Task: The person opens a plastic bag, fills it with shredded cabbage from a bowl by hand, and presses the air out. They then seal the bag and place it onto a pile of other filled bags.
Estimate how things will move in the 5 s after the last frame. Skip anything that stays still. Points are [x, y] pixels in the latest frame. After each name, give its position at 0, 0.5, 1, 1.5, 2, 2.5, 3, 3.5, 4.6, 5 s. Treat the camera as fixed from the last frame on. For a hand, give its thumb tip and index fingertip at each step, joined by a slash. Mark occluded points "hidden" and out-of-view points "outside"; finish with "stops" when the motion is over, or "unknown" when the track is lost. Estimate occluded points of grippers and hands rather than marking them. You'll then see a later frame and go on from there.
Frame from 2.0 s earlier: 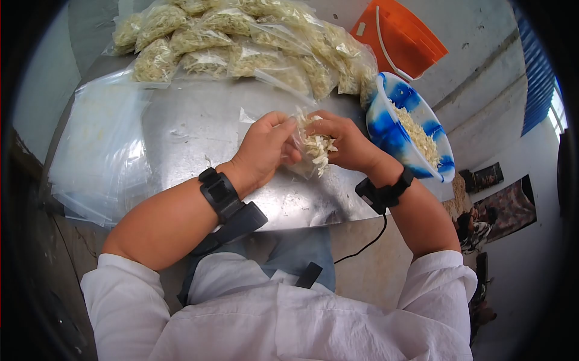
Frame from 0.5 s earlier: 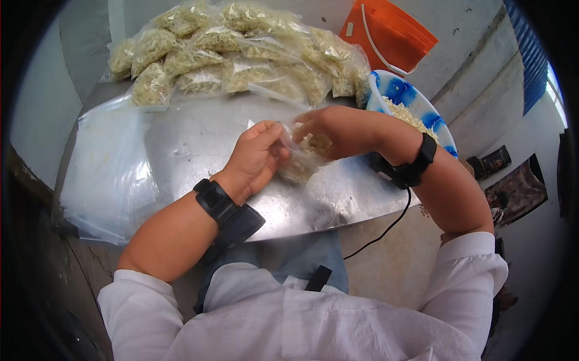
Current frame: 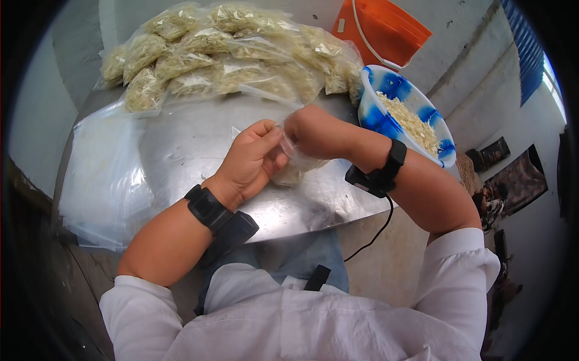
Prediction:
clear zip bag of shredded cabbage: [294, 165] [296, 153] [302, 145] [301, 146] [297, 151] [294, 153] [295, 153] [295, 153] [301, 166] [292, 157]
handful of shredded cabbage: hidden hidden hidden hidden hidden [417, 132] [417, 94] [327, 109] hidden hidden
left hand: [277, 126]/[281, 133] [271, 128]/[274, 134] [274, 130]/[277, 136] [273, 132]/[275, 138] [272, 131]/[275, 136] [273, 128]/[277, 134] [275, 129]/[277, 133] [275, 128]/[278, 133] [283, 106]/[282, 113] [263, 100]/[262, 107]
right hand: [297, 145]/[292, 144] [364, 80]/[359, 78] [394, 106]/[400, 97] [378, 122]/[368, 113] [410, 142]/[407, 131] [415, 139]/[412, 124] [417, 98]/[412, 87] [314, 121]/[311, 106] [311, 148]/[296, 137] [298, 117]/[294, 110]

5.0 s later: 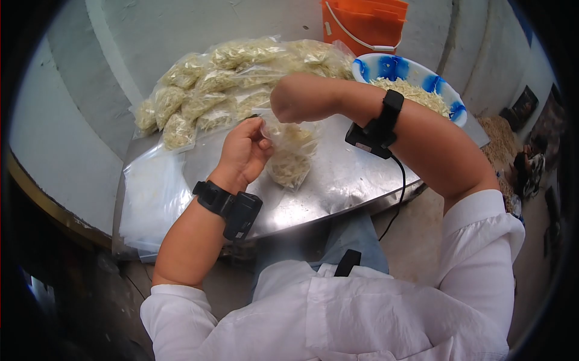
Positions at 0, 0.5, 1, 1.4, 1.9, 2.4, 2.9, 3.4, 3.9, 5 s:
clear zip bag of shredded cabbage: [291, 153] [284, 153] [280, 155] [281, 155] [283, 155] [290, 152] [299, 132] [304, 134] [303, 137] [299, 133]
left hand: [258, 118]/[258, 123] [246, 122]/[249, 128] [239, 130]/[239, 135] [242, 127]/[245, 130] [248, 120]/[249, 126] [273, 172]/[265, 168] [248, 96]/[240, 95] [256, 103]/[252, 104] [258, 107]/[266, 90] [248, 100]/[250, 99]
right hand: [285, 122]/[284, 118] [306, 97]/[306, 99] [350, 149]/[352, 148] [317, 107]/[320, 107] [283, 113]/[288, 108] [314, 109]/[312, 109] [334, 65]/[337, 67] [334, 77]/[334, 79] [313, 70]/[305, 73] [333, 75]/[333, 79]

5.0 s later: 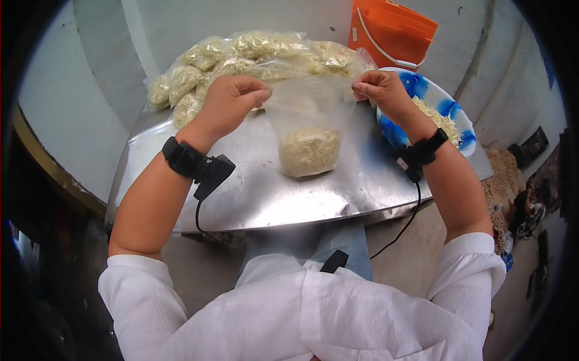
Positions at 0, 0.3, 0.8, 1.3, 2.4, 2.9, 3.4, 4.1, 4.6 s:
left hand: [265, 95]/[267, 94] [256, 91]/[259, 89] [340, 95]/[335, 86] [339, 95]/[336, 91] [318, 98]/[315, 93] [302, 95]/[298, 93] [302, 99]/[298, 94] [286, 102]/[281, 98] [271, 102]/[266, 101]
right hand: [353, 85]/[352, 88] [349, 89]/[350, 93] [348, 92]/[349, 93] [350, 94]/[352, 97] [343, 97]/[348, 102] [341, 96]/[347, 100] [323, 104]/[331, 99] [336, 106]/[344, 104] [339, 106]/[347, 106]

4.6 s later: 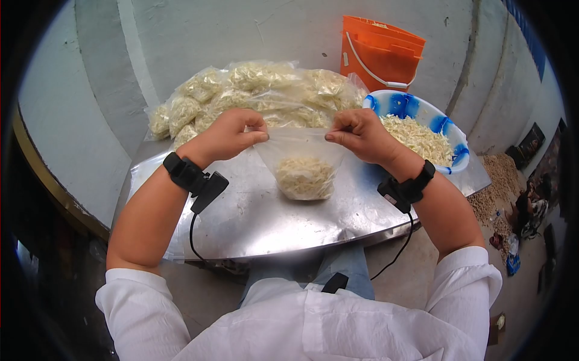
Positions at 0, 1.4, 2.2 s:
clear zip bag of shredded cabbage: [304, 169] [304, 166] [300, 157]
left hand: [265, 137]/[260, 136] [277, 154]/[278, 134] [294, 154]/[299, 148]
right hand: [329, 138]/[337, 137] [332, 176]/[333, 144] [321, 166]/[316, 162]

